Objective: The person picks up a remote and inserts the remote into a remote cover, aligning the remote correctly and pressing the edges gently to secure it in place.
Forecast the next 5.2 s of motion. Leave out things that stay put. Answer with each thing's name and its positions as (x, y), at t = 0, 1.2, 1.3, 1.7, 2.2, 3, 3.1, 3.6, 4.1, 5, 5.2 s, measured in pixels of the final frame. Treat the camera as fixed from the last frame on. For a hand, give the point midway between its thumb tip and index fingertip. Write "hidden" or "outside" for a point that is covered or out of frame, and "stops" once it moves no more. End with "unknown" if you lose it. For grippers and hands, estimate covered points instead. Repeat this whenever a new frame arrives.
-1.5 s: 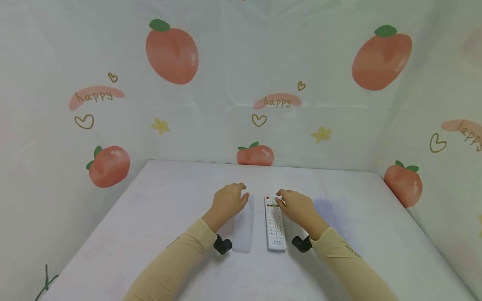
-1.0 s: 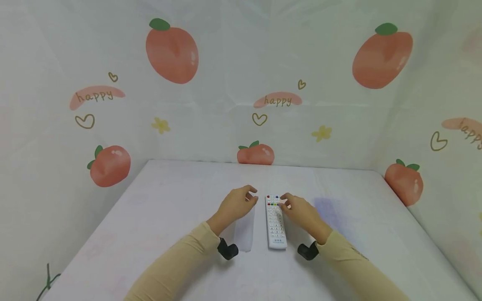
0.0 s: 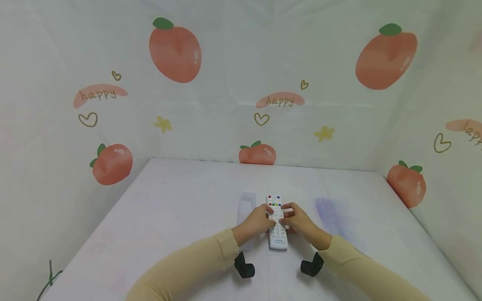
white remote control: (276, 222) (274, 207) (275, 208) (278, 199) (275, 205) (273, 210) stops
left hand: (273, 221) (269, 203) (269, 202) (269, 202) (269, 202) (269, 202) (269, 202) (269, 202) (270, 203) (240, 194) (240, 201)
right hand: (279, 217) (278, 210) (278, 209) (279, 203) (278, 201) (275, 202) (275, 202) (278, 202) stops

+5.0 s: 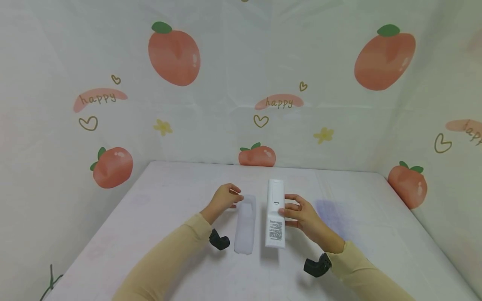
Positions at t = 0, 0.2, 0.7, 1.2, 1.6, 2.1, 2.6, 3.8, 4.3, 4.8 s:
white remote control: (276, 212) (275, 212) (274, 211) (269, 188) (266, 178) (263, 185) (263, 186) (252, 192) (252, 194) (256, 188)
left hand: (240, 196) (240, 203) (239, 205) (239, 204) (239, 205) (239, 206) (238, 206) (238, 206) (241, 203) (251, 196)
right hand: (279, 205) (279, 205) (278, 204) (275, 184) (273, 177) (270, 184) (269, 184) (256, 187) (255, 189) (260, 182)

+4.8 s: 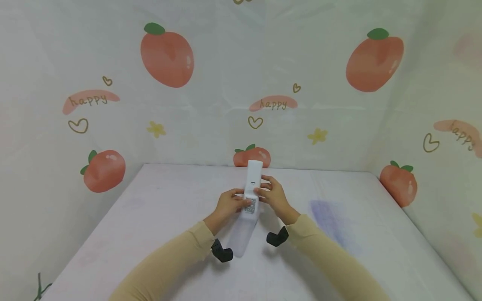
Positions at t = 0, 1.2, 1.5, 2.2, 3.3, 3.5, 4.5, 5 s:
white remote control: (252, 189) (261, 181) (263, 185) (262, 186) (264, 189) (265, 188) (267, 187) (263, 192)
translucent remote cover: (245, 226) (263, 217) (263, 218) (257, 220) (263, 220) (266, 219) (257, 218) (259, 222)
left hand: (246, 197) (257, 192) (257, 193) (250, 193) (259, 192) (261, 193) (253, 194) (252, 191)
right hand: (255, 183) (268, 188) (263, 189) (262, 191) (269, 195) (269, 190) (265, 189) (262, 193)

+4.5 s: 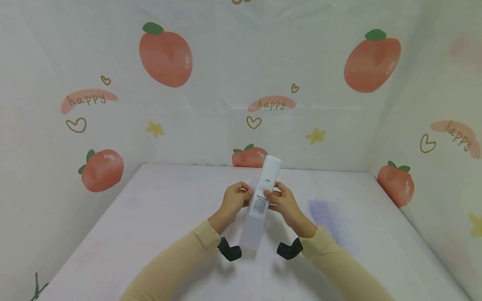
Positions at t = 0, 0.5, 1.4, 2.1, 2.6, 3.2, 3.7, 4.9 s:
translucent remote cover: (255, 217) (257, 221) (265, 218) (263, 218) (260, 217) (257, 215) (259, 213) (262, 215)

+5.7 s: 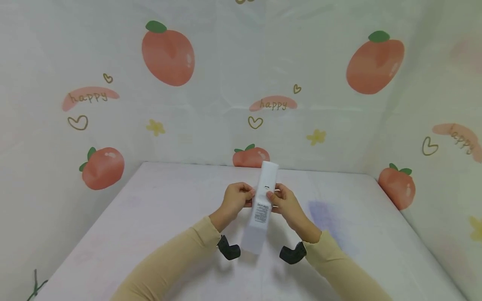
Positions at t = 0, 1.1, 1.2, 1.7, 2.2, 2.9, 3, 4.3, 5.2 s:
translucent remote cover: (258, 218) (259, 213) (263, 214) (261, 214) (263, 212) (257, 217) (258, 216) (264, 216) (266, 207)
left hand: (252, 193) (255, 190) (258, 192) (256, 193) (258, 191) (253, 193) (252, 192) (261, 196) (256, 191)
right hand: (264, 191) (265, 192) (266, 190) (264, 185) (267, 186) (263, 191) (262, 191) (270, 190) (272, 182)

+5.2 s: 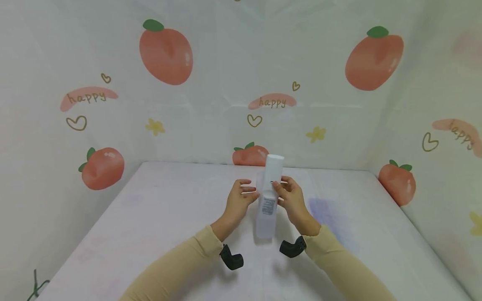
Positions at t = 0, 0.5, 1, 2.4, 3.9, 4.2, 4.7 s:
white remote control: (271, 187) (265, 195) (264, 195) (259, 187) (263, 194) (261, 192) (259, 190)
translucent remote cover: (266, 206) (260, 214) (261, 214) (262, 206) (258, 210) (259, 209) (258, 206)
right hand: (272, 180) (265, 189) (264, 189) (264, 179) (265, 186) (263, 185) (267, 190)

